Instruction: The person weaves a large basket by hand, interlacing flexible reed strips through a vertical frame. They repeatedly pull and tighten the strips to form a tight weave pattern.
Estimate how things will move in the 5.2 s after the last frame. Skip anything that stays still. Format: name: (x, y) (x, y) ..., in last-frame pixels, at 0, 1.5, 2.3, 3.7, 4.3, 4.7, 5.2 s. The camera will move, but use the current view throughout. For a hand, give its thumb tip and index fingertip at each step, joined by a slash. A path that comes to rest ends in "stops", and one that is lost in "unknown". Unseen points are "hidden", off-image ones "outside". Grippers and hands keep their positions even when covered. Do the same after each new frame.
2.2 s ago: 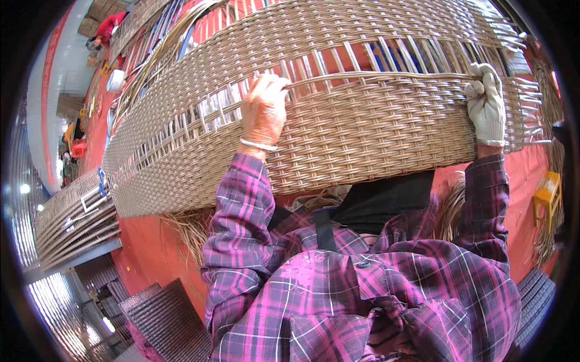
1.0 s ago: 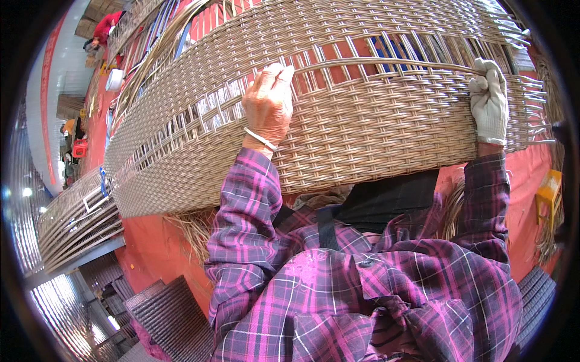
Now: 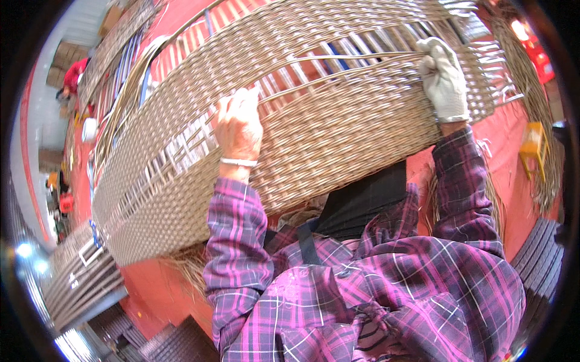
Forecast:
pair of tan reed weaving strips: (331, 74) (335, 83) (304, 89) (226, 115) (191, 180) (245, 160) (209, 159)
left hand: (251, 103)/(257, 92) (410, 71)/(412, 61) (428, 79)/(427, 67) (222, 127)/(223, 124) (237, 122)/(237, 122) (238, 118)/(235, 118) (273, 107)/(273, 97)
right hand: (437, 51)/(430, 45) (442, 51)/(434, 34) (456, 61)/(452, 41) (255, 124)/(246, 102) (248, 118)/(227, 92) (246, 111)/(229, 96) (288, 93)/(267, 81)

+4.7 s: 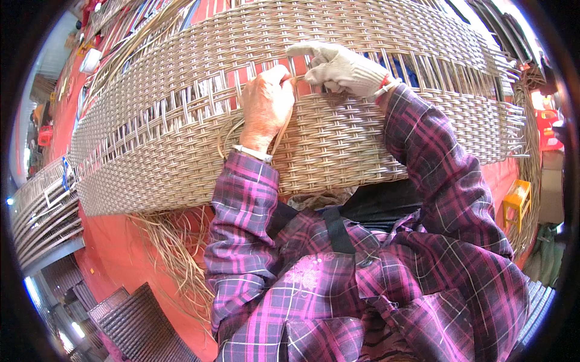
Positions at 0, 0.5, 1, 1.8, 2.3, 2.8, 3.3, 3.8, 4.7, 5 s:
pair of tan reed weaving strips: (285, 127) (251, 112) (251, 116) (286, 82) (274, 94) (324, 74) (310, 77) (337, 73) (341, 73) (363, 70)
left hand: (291, 81)/(288, 80) (340, 84)/(342, 74) (320, 88)/(319, 82) (374, 81)/(373, 75) (351, 74)/(347, 74) (370, 69)/(370, 62) (374, 75)/(368, 74) (383, 67)/(380, 61) (400, 71)/(394, 71) (398, 71)/(401, 65)
right hand: (308, 76)/(290, 55) (361, 78)/(348, 57) (337, 82)/(323, 46) (392, 82)/(379, 54) (365, 73)/(343, 43) (420, 69)/(408, 48) (393, 72)/(382, 41) (422, 73)/(407, 50) (410, 83)/(396, 49) (432, 72)/(423, 50)

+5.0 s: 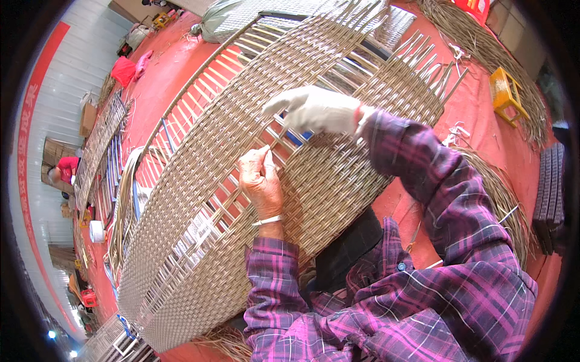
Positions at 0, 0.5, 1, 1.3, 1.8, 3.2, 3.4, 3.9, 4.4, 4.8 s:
pair of tan reed weaving strips: (237, 190) (257, 170) (253, 173) (254, 172) (266, 157) (274, 159) (328, 104) (322, 106) (326, 104) (349, 76)
left hand: (269, 154)/(267, 148) (310, 114)/(307, 108) (294, 133)/(290, 139) (293, 129)/(290, 129) (307, 110)/(305, 103) (319, 123)/(316, 111) (321, 126)/(319, 113) (316, 126)/(318, 118) (320, 136)/(321, 124) (340, 98)/(341, 82)
right hand: (289, 130)/(269, 119) (326, 95)/(304, 83) (306, 128)/(301, 120) (303, 126)/(300, 124) (340, 87)/(336, 88) (341, 89)/(343, 90) (382, 49)/(381, 46) (339, 97)/(336, 89) (367, 65)/(372, 62) (402, 25)/(400, 23)

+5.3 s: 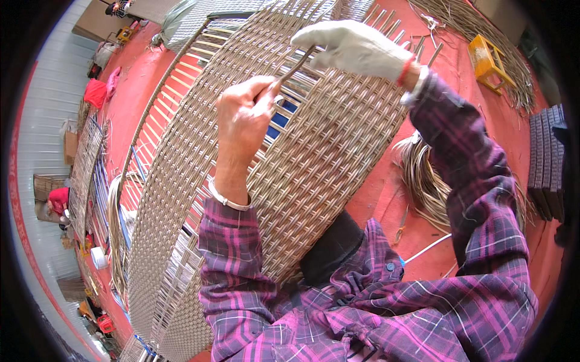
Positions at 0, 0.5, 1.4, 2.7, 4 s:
pair of tan reed weaving strips: (285, 77) (274, 105) (286, 95) (309, 74) (246, 149)
left hand: (278, 86)/(278, 84) (265, 116)/(265, 110) (279, 98)/(277, 102) (300, 87)/(301, 63) (300, 78)/(292, 82)
right hand: (313, 63)/(297, 45) (301, 83)/(290, 73) (305, 94)/(304, 88) (336, 39)/(332, 35) (318, 66)/(313, 61)

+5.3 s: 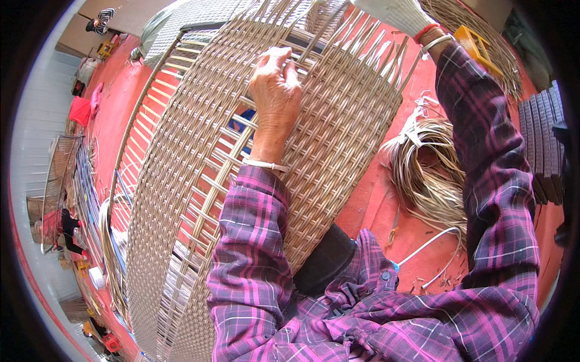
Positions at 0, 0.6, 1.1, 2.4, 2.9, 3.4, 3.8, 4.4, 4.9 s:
pair of tan reed weaving strips: (243, 140) (293, 45) (258, 124) (262, 121) (220, 182) (247, 156) (246, 154) (237, 147) (250, 127)
left hand: (291, 60)/(290, 47) (288, 50)/(290, 47) (311, 48)/(308, 45) (241, 141)/(245, 135) (242, 132)/(241, 126) (211, 197)/(207, 189) (205, 195)/(204, 189) (208, 236)/(203, 223) (212, 229)/(207, 215)
right hand: outside (310, 43)/(309, 40) (321, 40)/(310, 30) (330, 23)/(323, 20) (331, 17)/(331, 17) (340, 19)/(330, 15) (337, 18)/(329, 14) (340, 20)/(325, 18) (315, 28)/(319, 34)

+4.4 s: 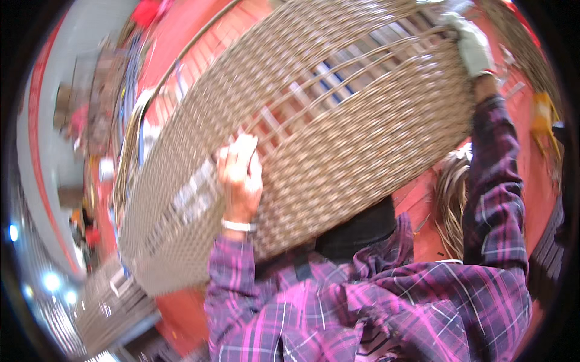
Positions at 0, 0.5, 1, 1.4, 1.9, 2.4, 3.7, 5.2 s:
pair of tan reed weaving strips: (326, 81) (345, 70) (346, 73) (337, 80) (334, 82) (341, 85) (352, 85) (348, 89)
left hand: (255, 155)/(258, 139) (261, 150)/(263, 134) (261, 153)/(263, 138) (270, 151)/(275, 133) (324, 116)/(318, 101) (327, 107)/(309, 88) (323, 111)/(316, 105) (313, 140)/(305, 113)
right hand: (454, 24)/(442, 15) (430, 18)/(430, 25) (445, 17)/(438, 20) (447, 25)/(458, 23) (387, 66)/(391, 51) (384, 69)/(389, 60) (403, 45)/(413, 23) (395, 56)/(407, 35)

